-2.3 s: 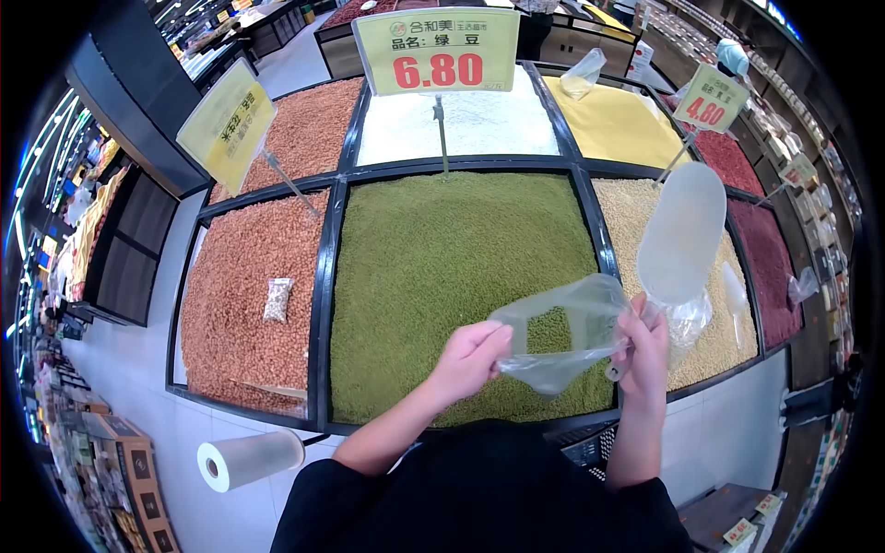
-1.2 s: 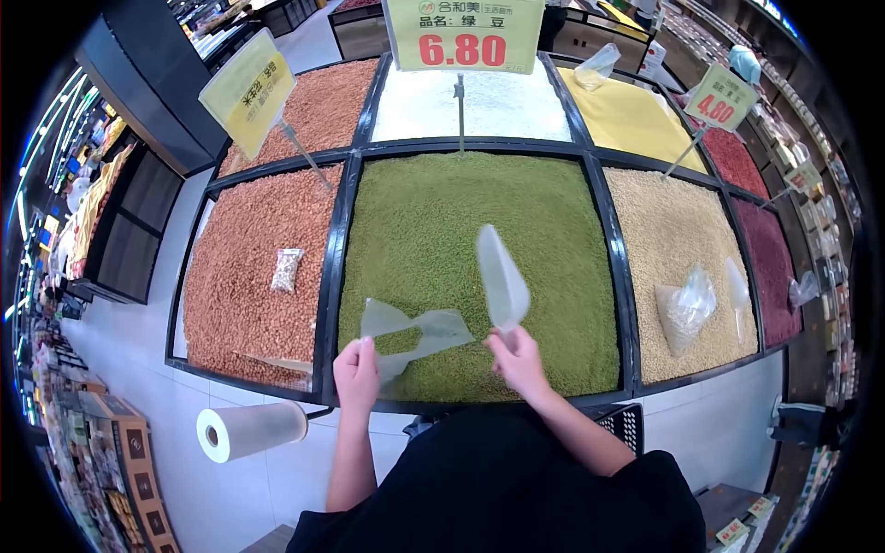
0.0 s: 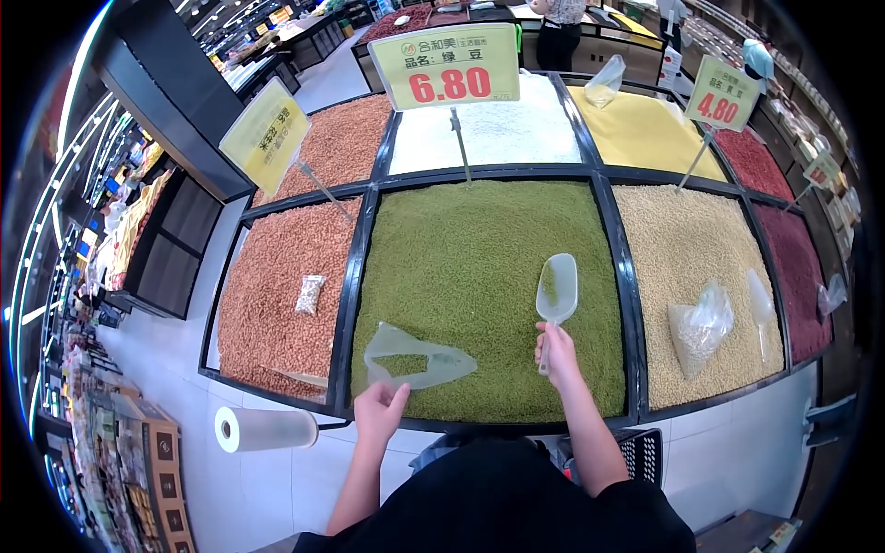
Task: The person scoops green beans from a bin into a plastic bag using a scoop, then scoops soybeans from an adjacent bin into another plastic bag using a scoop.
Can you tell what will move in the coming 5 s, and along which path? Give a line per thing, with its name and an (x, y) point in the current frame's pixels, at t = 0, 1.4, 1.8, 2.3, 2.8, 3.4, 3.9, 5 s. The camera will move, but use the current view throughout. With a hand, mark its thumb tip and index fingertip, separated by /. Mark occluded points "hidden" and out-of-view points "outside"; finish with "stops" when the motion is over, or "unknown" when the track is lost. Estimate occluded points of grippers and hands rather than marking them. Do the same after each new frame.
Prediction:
translucent plastic scoop: (556, 294) (406, 370) (483, 315) (588, 287) (539, 288) (466, 375) (420, 373) (424, 360)
clear plastic bag: (412, 361) (380, 363) (392, 362) (393, 361) (396, 363) (391, 364) (381, 365) (382, 364)
left hand: (405, 386)/(391, 402) (398, 397)/(398, 400) stops
right hand: (548, 324)/(539, 325) (427, 402)/(444, 395) (509, 365)/(505, 363) (584, 310)/(582, 319) (544, 320)/(535, 327) (514, 409)/(502, 414) (453, 413)/(460, 415) (459, 406)/(461, 385)

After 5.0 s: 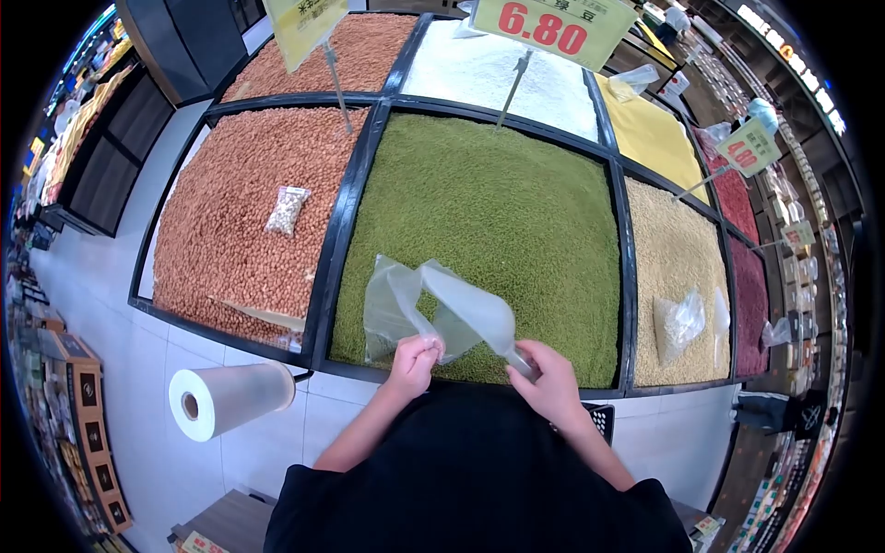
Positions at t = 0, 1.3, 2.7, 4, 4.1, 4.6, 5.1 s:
translucent plastic scoop: (474, 311) (572, 285) (469, 312) (608, 273) (599, 270) (585, 268) (546, 316)
clear plastic bag: (412, 311) (429, 309) (435, 307) (448, 315) (447, 315) (449, 315) (436, 316)
left hand: (432, 350)/(437, 356) (447, 355)/(434, 361) (448, 364)/(443, 364) (459, 350)/(452, 361) (459, 347)/(452, 359) (459, 354)/(453, 363) (455, 364)/(451, 364)
right hand: (514, 368)/(519, 345) (564, 321)/(555, 323) (508, 353)/(506, 338) (601, 306)/(604, 305) (593, 303)/(596, 301) (592, 308)/(583, 305) (595, 347)/(577, 343)

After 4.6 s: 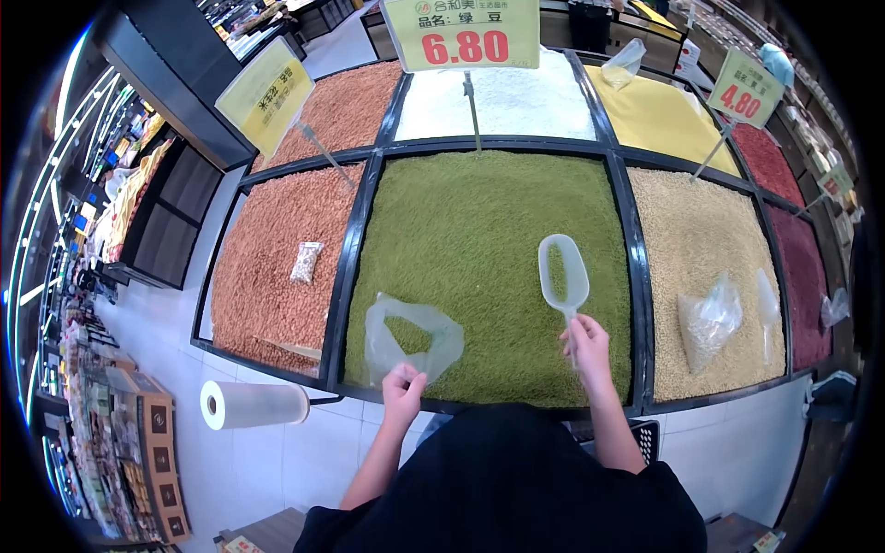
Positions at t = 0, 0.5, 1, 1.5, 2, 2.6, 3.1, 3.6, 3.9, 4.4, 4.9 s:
translucent plastic scoop: (563, 278) (478, 334) (421, 336) (522, 281) (613, 277) (552, 271) (532, 311) (438, 342) (424, 341) (427, 336) (580, 262)
right hand: (574, 320)/(568, 318) (535, 364)/(524, 360) (464, 376)/(468, 360) (537, 344)/(539, 329) (606, 312)/(612, 308) (557, 316)/(553, 311) (584, 348)/(569, 346) (473, 373)/(482, 368) (458, 370)/(467, 357) (465, 373)/(469, 356) (582, 310)/(586, 304)

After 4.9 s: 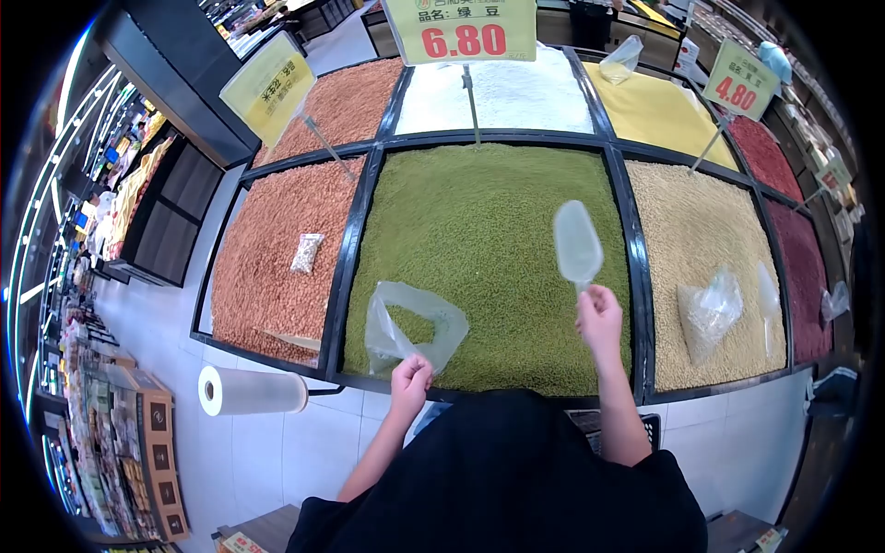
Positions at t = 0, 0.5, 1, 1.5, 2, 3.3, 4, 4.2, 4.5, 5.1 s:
translucent plastic scoop: (578, 247) (588, 237) (549, 241) (497, 315) (429, 327) (580, 301) (557, 288) (546, 282) (510, 286) (423, 329)
clear plastic bag: (413, 329) (413, 331) (414, 329) (410, 329) hidden (410, 327) (407, 327) (405, 326) (402, 326) (388, 324)
right hand: (582, 295)/(585, 290) (580, 268)/(586, 266) (558, 286)/(555, 281) (564, 341)/(547, 340) (460, 356)/(469, 342) (571, 343)/(570, 340) (549, 330)/(544, 328) (541, 331)/(536, 327) (540, 347)/(524, 339) (459, 373)/(460, 368)

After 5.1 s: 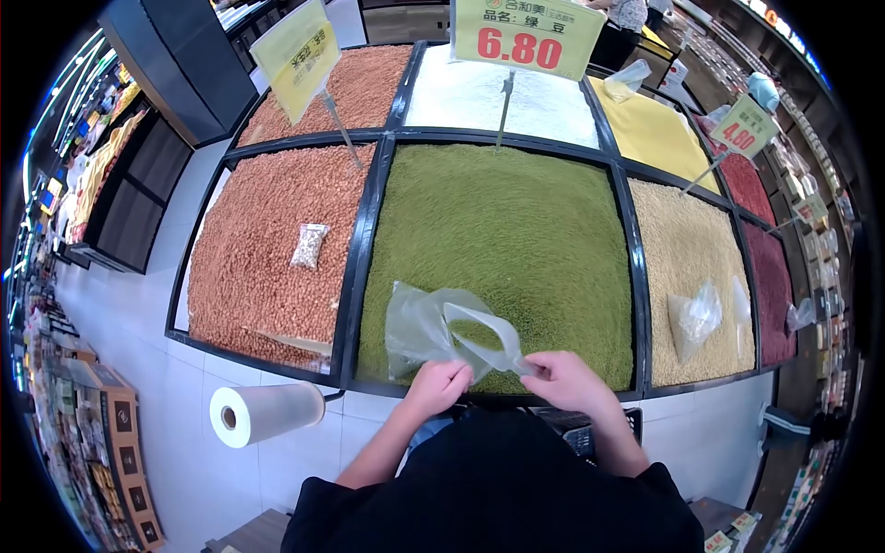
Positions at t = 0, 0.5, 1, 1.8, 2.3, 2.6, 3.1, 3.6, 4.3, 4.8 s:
translucent plastic scoop: (484, 337) (515, 319) (468, 242) (582, 294) (590, 330) (587, 336) (580, 326) (571, 302) (514, 339) (459, 337)
clear plastic bag: (436, 330) (431, 329) (424, 322) (436, 324) (454, 330) (464, 326) (459, 317) (441, 320) (434, 321) (431, 327)
left hand: (466, 368)/(466, 380) (453, 366)/(455, 375) (439, 358)/(440, 369) (431, 367)/(429, 381) (446, 324)/(415, 317) (445, 308)/(438, 303) (433, 336)/(430, 330) (461, 366)/(461, 382) (466, 365)/(473, 383) (462, 376)/(470, 392)
right hand: (525, 380)/(520, 374) (547, 373)/(545, 356) (462, 302)/(469, 288) (562, 332)/(561, 339) (575, 360)/(571, 368) (572, 367)/(568, 371) (566, 357)/(563, 360) (556, 335)/(549, 339) (563, 375)/(549, 383) (493, 369)/(501, 358)

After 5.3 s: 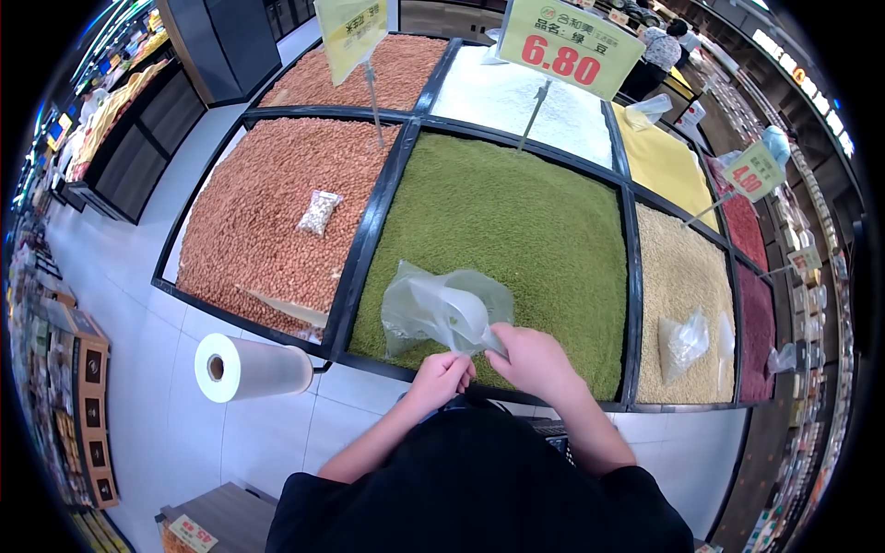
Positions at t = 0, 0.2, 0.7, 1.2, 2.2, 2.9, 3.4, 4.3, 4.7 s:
translucent plastic scoop: (465, 317) (466, 309) (583, 311) (594, 313) (567, 322) (486, 314) (476, 319) (608, 289) (601, 285)
clear plastic bag: (442, 308) (445, 309) (452, 312) (454, 314) (457, 314) (456, 311) (459, 313) stops
right hand: (489, 355)/(501, 337) (497, 355)/(504, 335) (572, 361)/(579, 352) (582, 342)/(584, 343) (615, 363)/(594, 360) (512, 354)/(515, 344) (507, 358)/(505, 334) (595, 331)/(603, 322) (589, 317)/(595, 312)

